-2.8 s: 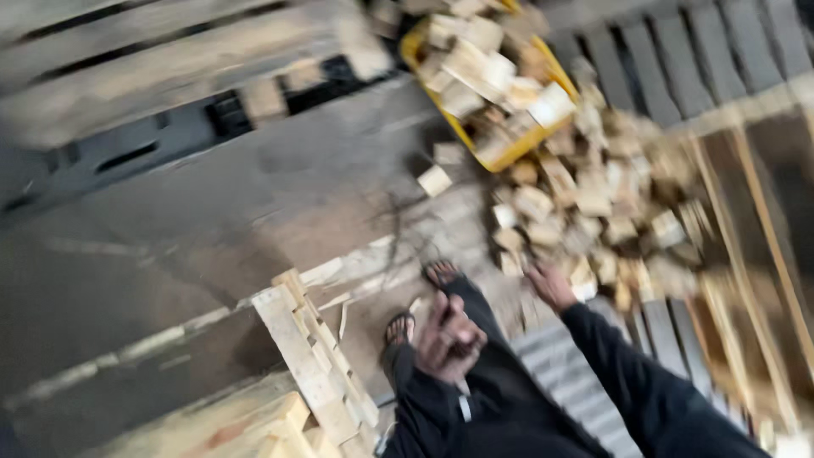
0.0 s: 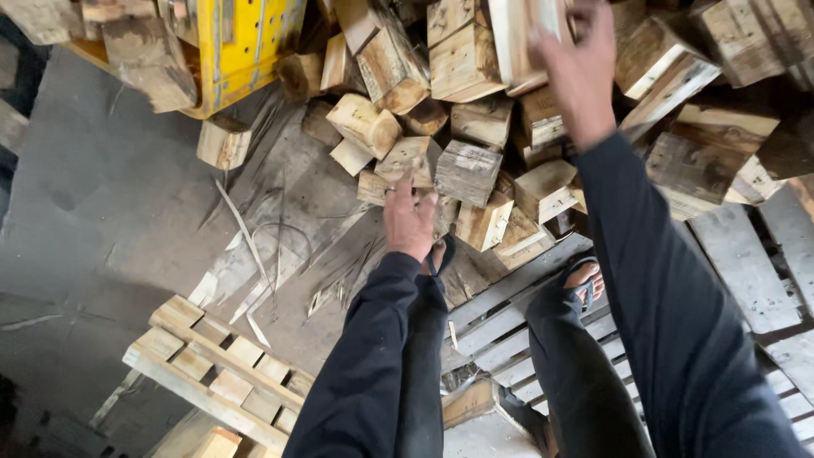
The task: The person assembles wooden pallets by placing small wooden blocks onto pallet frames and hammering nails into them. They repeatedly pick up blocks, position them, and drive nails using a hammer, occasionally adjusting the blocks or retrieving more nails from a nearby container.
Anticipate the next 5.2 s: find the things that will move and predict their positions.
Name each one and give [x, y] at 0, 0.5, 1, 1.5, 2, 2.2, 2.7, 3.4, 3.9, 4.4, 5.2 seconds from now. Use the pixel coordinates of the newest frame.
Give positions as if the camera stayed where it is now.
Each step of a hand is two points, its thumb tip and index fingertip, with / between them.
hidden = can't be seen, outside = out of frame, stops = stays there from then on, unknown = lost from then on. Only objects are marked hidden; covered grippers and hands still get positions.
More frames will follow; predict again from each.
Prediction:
pale wooden block with reddish streak: [529, 38] [521, 277] [562, 258] [577, 271] [563, 253] [543, 252] [580, 360] hidden hidden hidden hidden
wooden block with dark stained face: [464, 53] [481, 47] [489, 253] [596, 360] [575, 343] [563, 349] outside hidden hidden hidden hidden
yellowish wooden block with orange end: hidden [550, 59] [550, 59] [550, 59] [543, 39] [539, 41] [503, 319] hidden hidden hidden hidden
left hand: [438, 179]/[410, 144] [517, 64]/outside [436, 201]/[463, 195] [562, 293]/[542, 218] [538, 71]/outside [540, 61]/outside [434, 337]/[421, 174] unknown
right hand: [529, 32]/[580, 2] [528, 302]/[535, 277] [569, 279]/[568, 248] [579, 301]/[559, 259] [569, 313]/[540, 273] [539, 303]/[516, 272] [592, 388]/[564, 342] outside outside outside outside

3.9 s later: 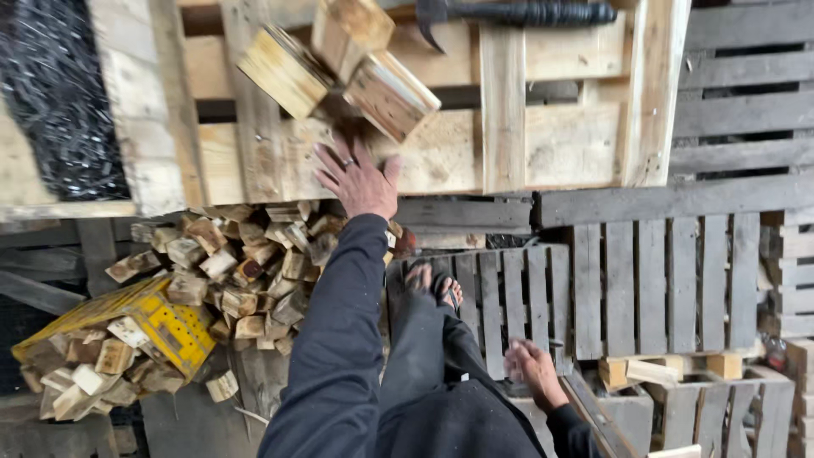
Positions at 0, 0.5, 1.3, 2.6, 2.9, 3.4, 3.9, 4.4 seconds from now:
pale wooden block with reddish streak: [392, 97] [392, 97] [400, 100] [569, 165] [565, 166] [573, 163] stops
claw hammer with black handle: [502, 13] [502, 13] [604, 121] [804, 274] [725, 210] outside outside [602, 212]
left hand: [399, 155]/[354, 135] [418, 184]/[365, 148] [430, 143]/[350, 111] [539, 199]/[530, 137] [536, 202]/[522, 143] [548, 200]/[531, 130] [544, 205]/[534, 138] [550, 195]/[544, 129]
right hand: [514, 337]/[506, 338] [549, 74]/[561, 38] [578, 205]/[591, 207] [670, 286]/[651, 275] [643, 271]/[632, 275] [701, 299]/[683, 281] [682, 314]/[675, 282] [589, 254]/[605, 269]

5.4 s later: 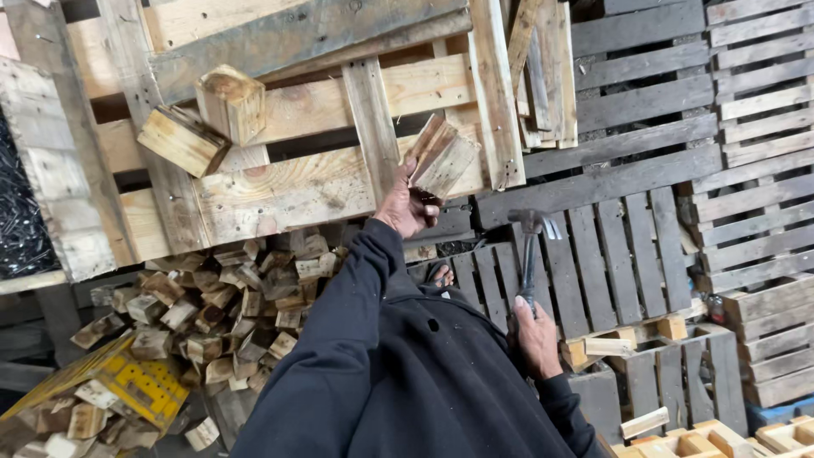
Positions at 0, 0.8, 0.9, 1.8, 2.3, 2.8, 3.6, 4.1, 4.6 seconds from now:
pale wooden block with reddish streak: [440, 159] [450, 165] [454, 160] [471, 166] stops
wooden block with dark stained face: [232, 104] [232, 104] [232, 104] [242, 102] [257, 133] [303, 157] [331, 180] [324, 181] [334, 163]
claw hammer with black handle: [529, 261] [515, 269] [516, 261] [431, 206] [433, 201] [433, 184] [394, 203] [384, 206] [412, 184]
left hand: [413, 155]/[436, 180] [451, 210]/[409, 144] [456, 210]/[431, 149] [282, 136]/[221, 101] [304, 174]/[245, 140] [341, 198]/[270, 151] [344, 207]/[313, 165] [346, 205]/[312, 162] [358, 186]/[325, 140]
right hand: [518, 299]/[515, 313] [500, 304]/[497, 318] [502, 299]/[497, 313] [426, 244]/[432, 253] [427, 231]/[434, 243] [431, 216]/[440, 228] [392, 233]/[408, 224] [393, 237]/[414, 234] [421, 228]/[432, 226]

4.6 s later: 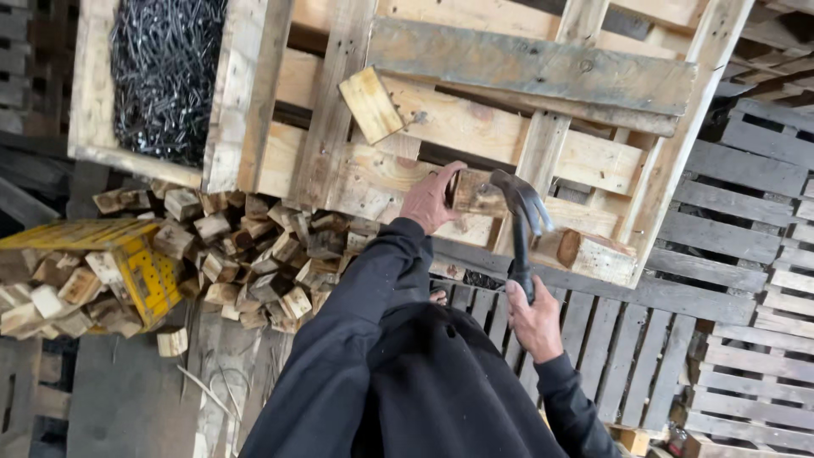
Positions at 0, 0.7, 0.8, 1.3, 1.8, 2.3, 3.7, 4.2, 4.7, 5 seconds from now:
wooden block with dark stained face: [481, 193] [501, 124] stops
yellowish wooden block with orange end: [371, 106] [382, 130] [383, 126] [413, 207] [389, 193] stops
claw hammer with black handle: [520, 235] [526, 249] [527, 248] [523, 245] [459, 227] [460, 210] [466, 229] [477, 214] [463, 221] [598, 292]
left hand: [466, 211]/[464, 158] [375, 110]/[350, 118] [383, 106]/[340, 108] [417, 232]/[390, 183] [402, 213]/[370, 174] [407, 214]/[368, 175] [410, 207]/[371, 173] [408, 206]/[367, 174] [413, 202]/[360, 171] [411, 208]/[369, 177]
right hand: [512, 280]/[517, 280] [511, 277]/[511, 289] [512, 275]/[513, 288] [510, 282]/[510, 294] [467, 263]/[476, 259] [467, 245]/[479, 259] [473, 264]/[482, 265] [491, 245]/[489, 247] [480, 264]/[484, 261] [507, 276]/[500, 265]

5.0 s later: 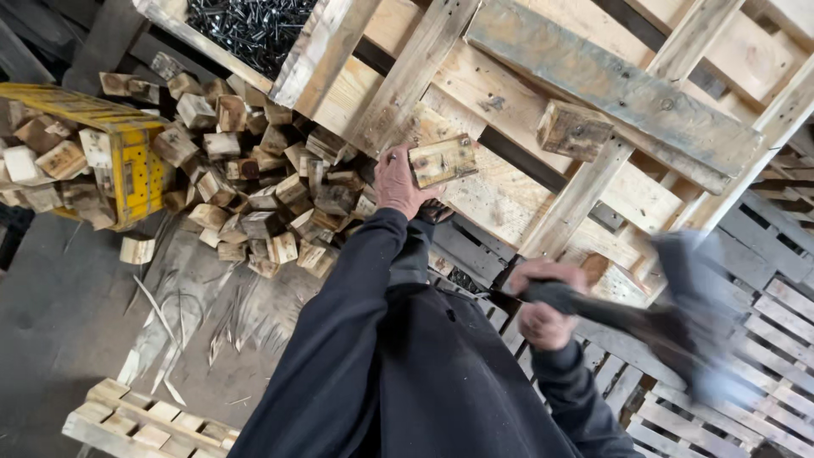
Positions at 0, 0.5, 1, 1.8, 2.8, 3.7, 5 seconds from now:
yellowish wooden block with orange end: [443, 162] [446, 157] [436, 158] [440, 158] [415, 151] [453, 163] [405, 146]
claw hammer with black handle: [617, 316] [502, 213] [467, 218] [491, 217] [500, 239] [527, 227] [638, 220]
left hand: [443, 188]/[412, 144] [443, 184]/[412, 140] [431, 190]/[429, 132] [432, 191]/[431, 131] [441, 189]/[390, 171] [422, 181]/[438, 128] [507, 189]/[534, 112]
right hand: [533, 277]/[525, 266] [497, 251]/[499, 261] [456, 248]/[466, 257] [462, 260]/[459, 264] [486, 272]/[486, 284] [506, 279]/[506, 286] [621, 263]/[651, 255]

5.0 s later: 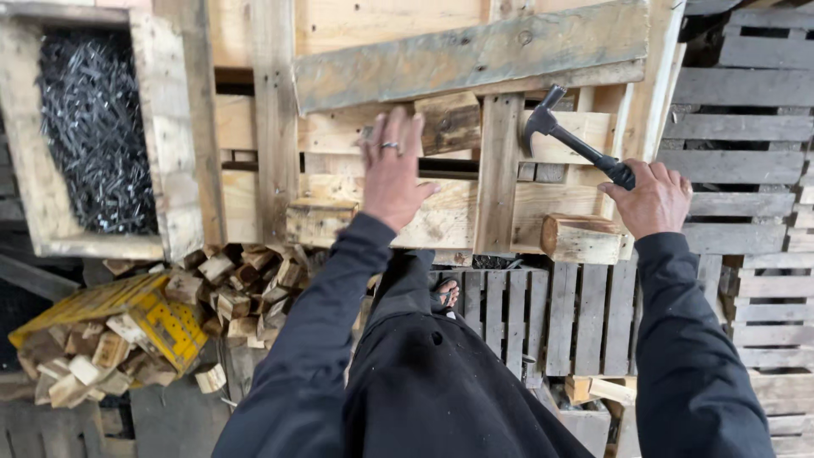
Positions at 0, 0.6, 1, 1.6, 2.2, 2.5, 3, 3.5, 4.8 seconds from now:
pale wooden block with reddish streak: [581, 239] [571, 238] [569, 238] [568, 244] [442, 230] [445, 232] hidden hidden [403, 221]
wooden block with dark stained face: [449, 123] [449, 188] [468, 246] [438, 281] [382, 225] [446, 217] [456, 208] [525, 224] [555, 238]
left hand: [441, 192]/[416, 115] [425, 191]/[434, 196] [428, 237]/[461, 241] [437, 285]/[408, 250] [386, 244]/[340, 194] [425, 233]/[405, 186] [419, 212]/[412, 184] [487, 229]/[457, 171] [524, 256]/[534, 204]
right hand: [602, 188]/[628, 164] [558, 282]/[587, 226] [582, 258]/[582, 212] [569, 254]/[578, 224] [472, 236]/[452, 197] [452, 236]/[437, 203] [429, 229]/[432, 217] [447, 242]/[450, 223] [518, 352]/[532, 340]

